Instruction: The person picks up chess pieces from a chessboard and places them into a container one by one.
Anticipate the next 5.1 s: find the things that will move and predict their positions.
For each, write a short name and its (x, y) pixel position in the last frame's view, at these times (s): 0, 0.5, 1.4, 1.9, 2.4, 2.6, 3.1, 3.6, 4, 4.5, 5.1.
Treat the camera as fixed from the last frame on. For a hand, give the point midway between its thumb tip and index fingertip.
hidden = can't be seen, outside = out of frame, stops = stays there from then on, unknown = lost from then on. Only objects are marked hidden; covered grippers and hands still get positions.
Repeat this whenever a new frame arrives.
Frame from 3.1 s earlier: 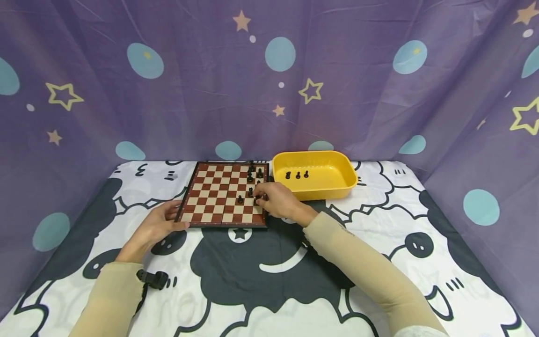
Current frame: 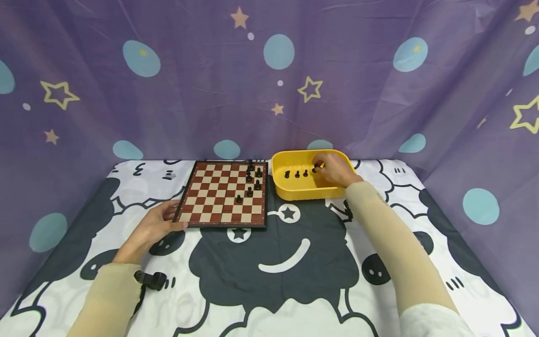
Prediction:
right hand: (308, 166) (308, 171) (306, 168) (301, 168) (295, 169) (290, 171) (274, 184) (252, 191) (240, 192) (231, 194) (230, 194)

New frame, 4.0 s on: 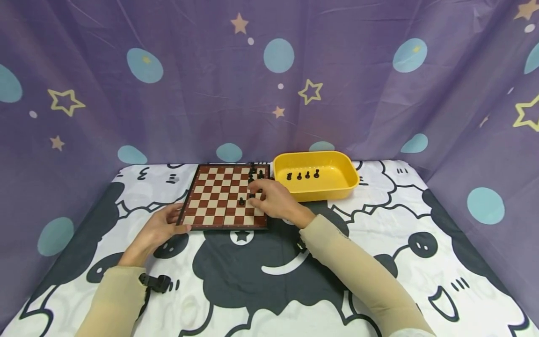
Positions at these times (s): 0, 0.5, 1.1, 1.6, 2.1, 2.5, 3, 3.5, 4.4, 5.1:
black chess pawn: (242, 201) (242, 201) (241, 200) (241, 200) (241, 200) (240, 199) (241, 199) (247, 202) (277, 196) (304, 182)
right hand: (242, 195) (234, 196) (232, 196) (232, 201) (233, 200) (232, 199) (232, 199) (239, 203) (269, 196) (296, 181)

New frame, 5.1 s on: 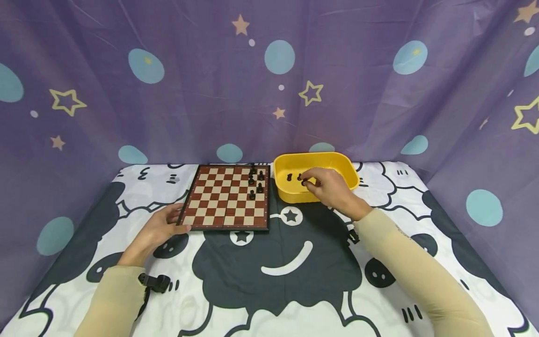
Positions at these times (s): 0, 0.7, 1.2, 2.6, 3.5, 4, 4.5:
black chess pawn: (304, 183) (322, 171) (324, 169) (325, 173) hidden hidden (325, 175)
right hand: (296, 182) (314, 171) (317, 167) (318, 174) (312, 168) (301, 173) (282, 184)

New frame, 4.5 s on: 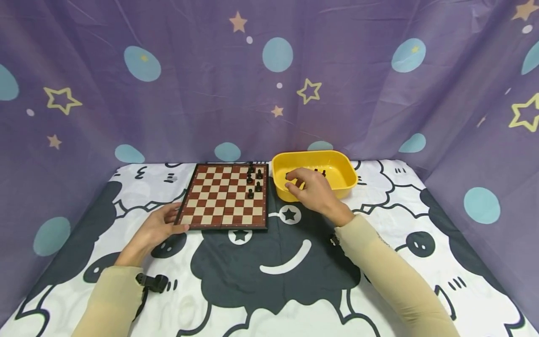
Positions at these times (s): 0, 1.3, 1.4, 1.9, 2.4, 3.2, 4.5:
black chess piece: (250, 194) (250, 194) (250, 194) (250, 194) (250, 193) (249, 192) (278, 182)
right hand: (280, 183) (249, 191) (248, 192) (242, 191) (242, 191) (240, 190) (270, 180)

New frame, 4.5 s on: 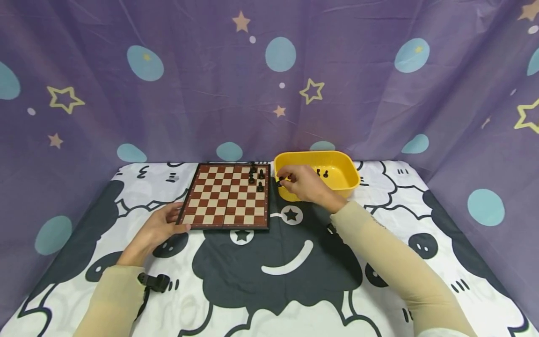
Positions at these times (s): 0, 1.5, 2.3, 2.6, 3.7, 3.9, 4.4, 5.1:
black chess piece: (280, 183) (291, 181) (292, 182) (291, 182) (291, 182) (291, 182) (291, 182) hidden
right hand: (272, 180) (283, 179) (284, 177) (284, 177) (282, 178) (280, 178) (269, 183) (258, 184)

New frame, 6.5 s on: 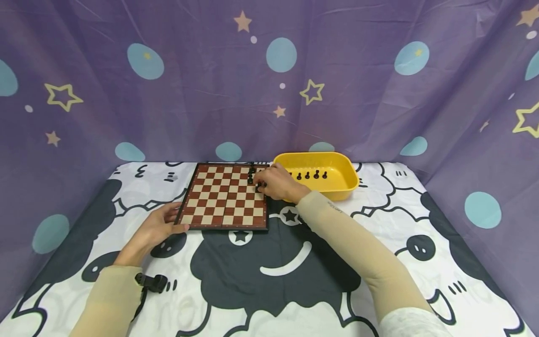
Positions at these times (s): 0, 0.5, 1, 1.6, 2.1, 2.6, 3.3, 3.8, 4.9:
black chess piece: (259, 187) (258, 187) (258, 186) (260, 182) (269, 177) (282, 178) (297, 171) (302, 172) (301, 179)
right hand: (249, 187) (250, 187) (250, 183) (254, 181) (263, 176) (276, 175) (291, 169) (296, 169) (295, 176)

